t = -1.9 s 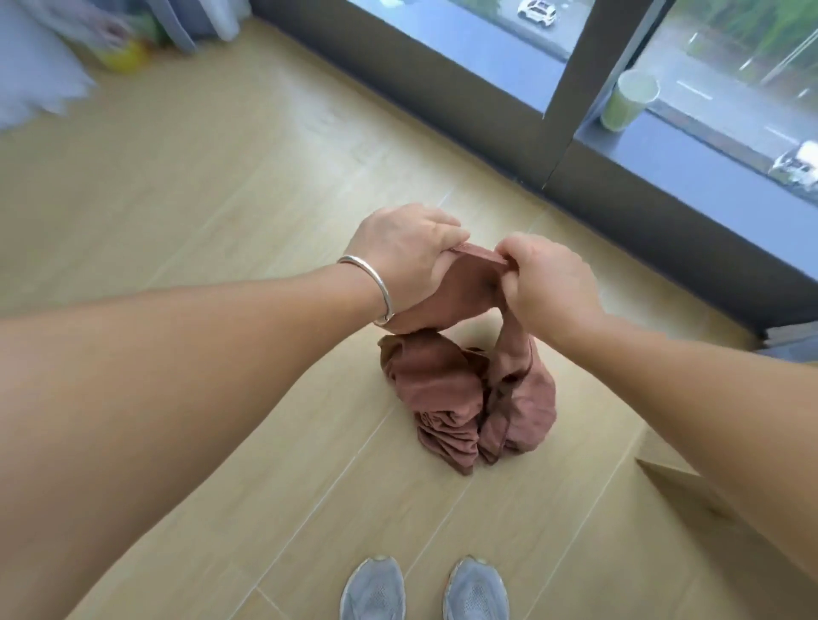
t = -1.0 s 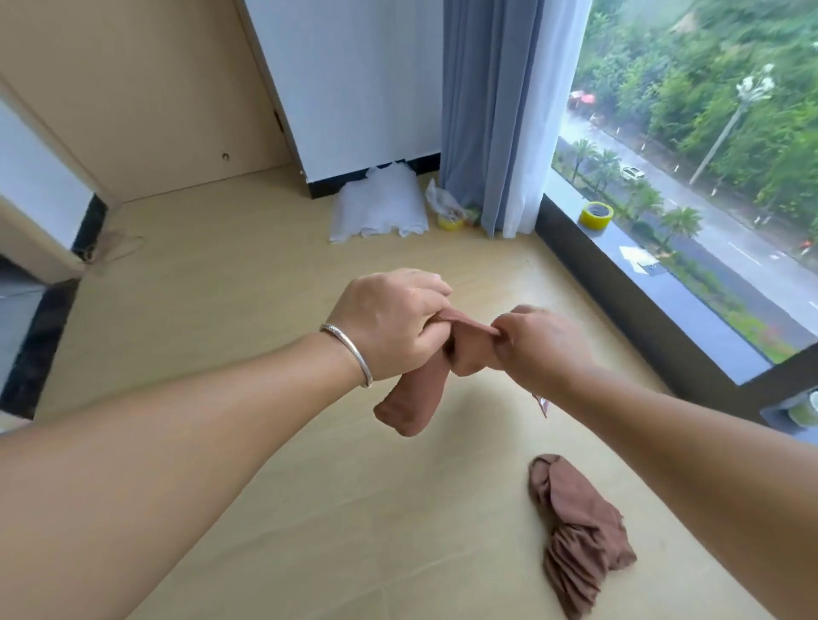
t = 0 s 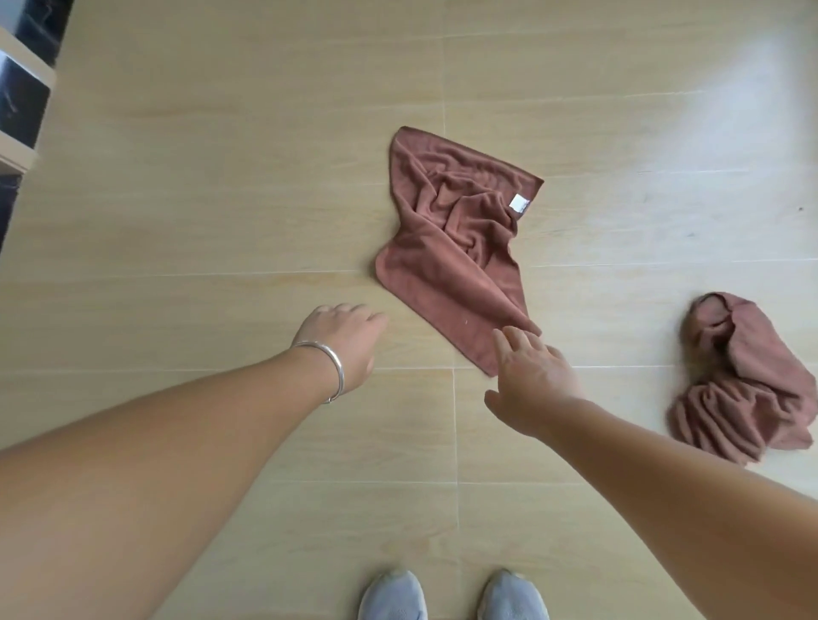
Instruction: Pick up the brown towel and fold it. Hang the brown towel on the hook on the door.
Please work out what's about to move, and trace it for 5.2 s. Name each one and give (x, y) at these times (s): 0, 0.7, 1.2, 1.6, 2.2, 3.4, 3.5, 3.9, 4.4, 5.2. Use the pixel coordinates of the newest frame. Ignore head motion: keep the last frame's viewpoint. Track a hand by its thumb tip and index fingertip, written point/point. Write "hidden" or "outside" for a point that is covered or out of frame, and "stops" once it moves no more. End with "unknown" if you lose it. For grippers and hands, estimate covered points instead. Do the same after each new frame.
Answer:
brown towel: (458, 243) (460, 251) (463, 385) (464, 398) hidden (439, 405) (441, 392) (442, 371) (442, 369) (453, 399)
left hand: (368, 347)/(378, 319) (386, 304)/(403, 291) (327, 535)/(334, 526) (169, 319)/(235, 309) unknown
right hand: (486, 383)/(492, 327) (498, 358)/(486, 342) (561, 555)/(538, 553) (716, 310)/(648, 291) unknown

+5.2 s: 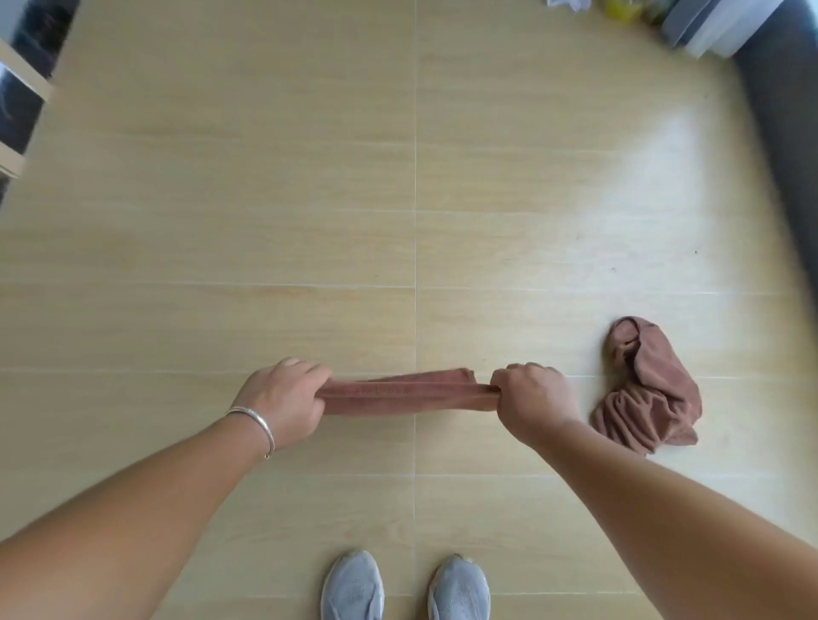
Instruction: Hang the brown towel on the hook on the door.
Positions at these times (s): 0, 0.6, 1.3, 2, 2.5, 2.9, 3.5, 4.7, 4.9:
brown towel: (409, 394) (414, 127) hidden hidden hidden hidden hidden hidden hidden
left hand: (311, 393)/(324, 383) (87, 57)/(95, 86) unknown
right hand: (513, 393)/(498, 395) outside/(750, 42) unknown

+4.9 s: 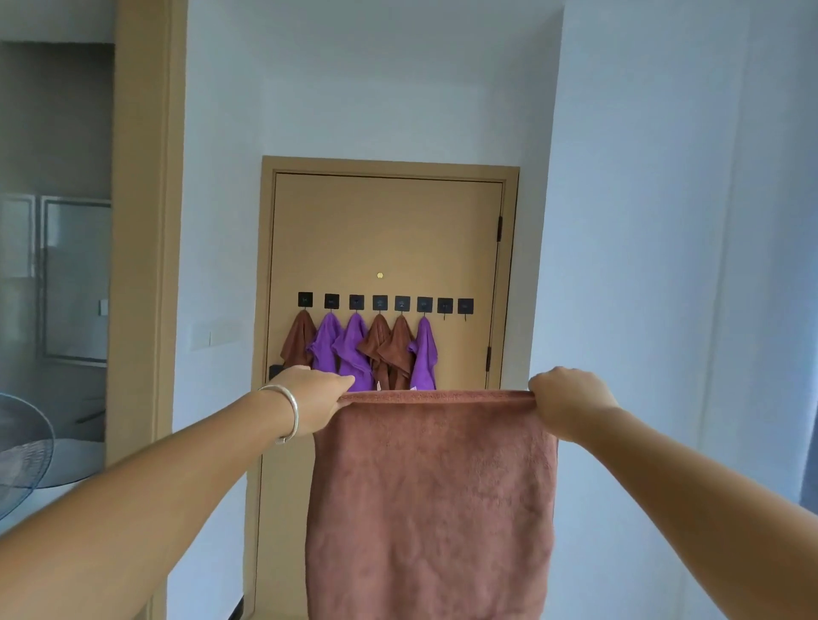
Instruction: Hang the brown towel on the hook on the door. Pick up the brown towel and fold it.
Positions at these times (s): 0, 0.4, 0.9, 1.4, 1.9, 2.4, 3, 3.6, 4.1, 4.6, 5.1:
brown towel: (432, 508) (422, 454) (449, 402) (434, 380) (427, 358) (433, 346) (442, 342) (445, 353) (445, 353) (445, 353) hidden
left hand: (353, 392)/(341, 396) (363, 377)/(361, 372) (399, 344)/(402, 333) (397, 333)/(414, 324) (412, 337)/(421, 335) (428, 317)/(425, 317) (433, 323)/(435, 321) (441, 348)/(436, 344) (445, 323)/(448, 321) (484, 336)/(491, 315) (564, 352)/(578, 324)
right hand: (558, 392)/(544, 403) (519, 378)/(509, 385) (511, 344)/(505, 349) (492, 338)/(484, 344) (478, 324)/(466, 327) (462, 324)/(449, 316) (458, 325)/(455, 323) (457, 355)/(455, 347) (483, 339)/(480, 328) (517, 346)/(516, 334) (595, 369)/(612, 353)

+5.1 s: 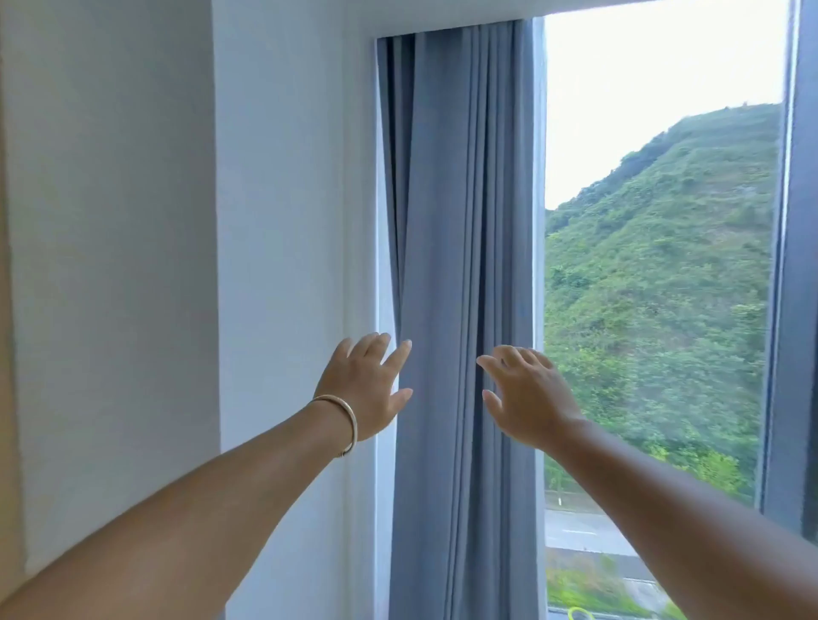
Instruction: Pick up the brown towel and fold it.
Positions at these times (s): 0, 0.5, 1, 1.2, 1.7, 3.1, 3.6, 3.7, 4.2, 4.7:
left hand: (409, 382)/(407, 331) (790, 431)/(770, 368) outside outside unknown
right hand: (484, 391)/(482, 362) outside outside unknown

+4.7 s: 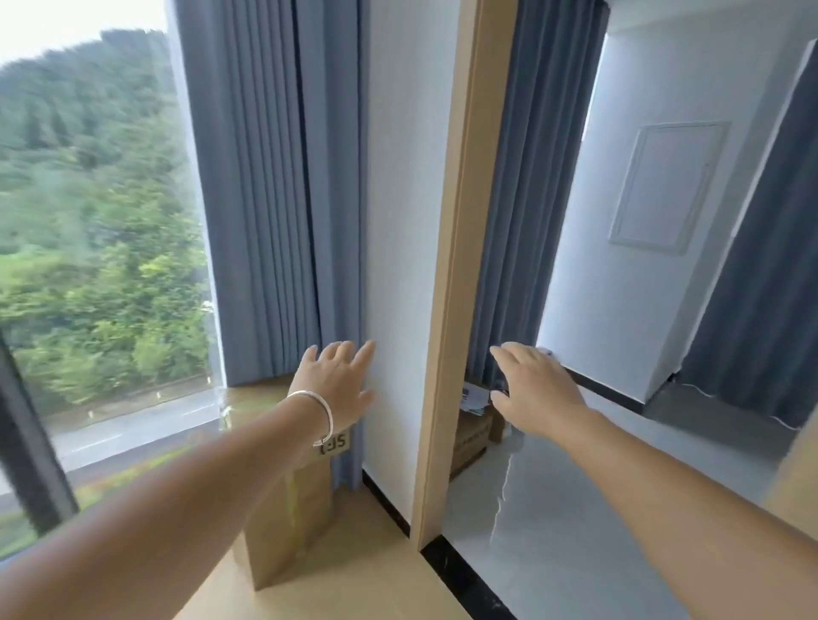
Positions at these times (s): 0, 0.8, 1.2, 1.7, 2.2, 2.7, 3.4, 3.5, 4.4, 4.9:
left hand: (378, 381)/(372, 331) (179, 424)/(159, 392) (101, 479)/(72, 463) outside outside outside outside outside outside outside
right hand: (492, 387)/(493, 343) (246, 396)/(233, 368) (154, 443)/(138, 423) (153, 577)/(132, 564) outside outside outside outside outside outside

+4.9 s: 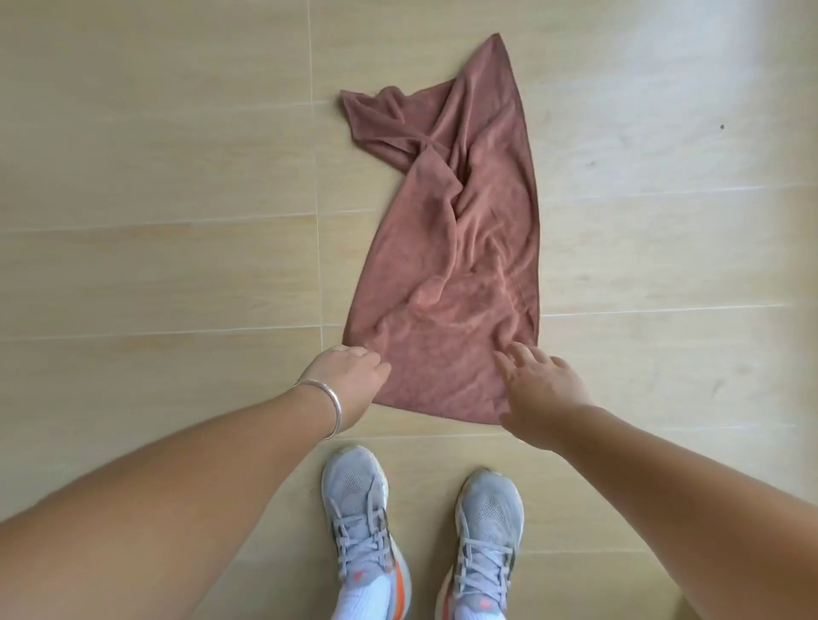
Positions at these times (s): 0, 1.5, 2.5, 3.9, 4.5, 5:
brown towel: (454, 256) hidden (355, 137) (393, 274) (385, 279) (352, 305)

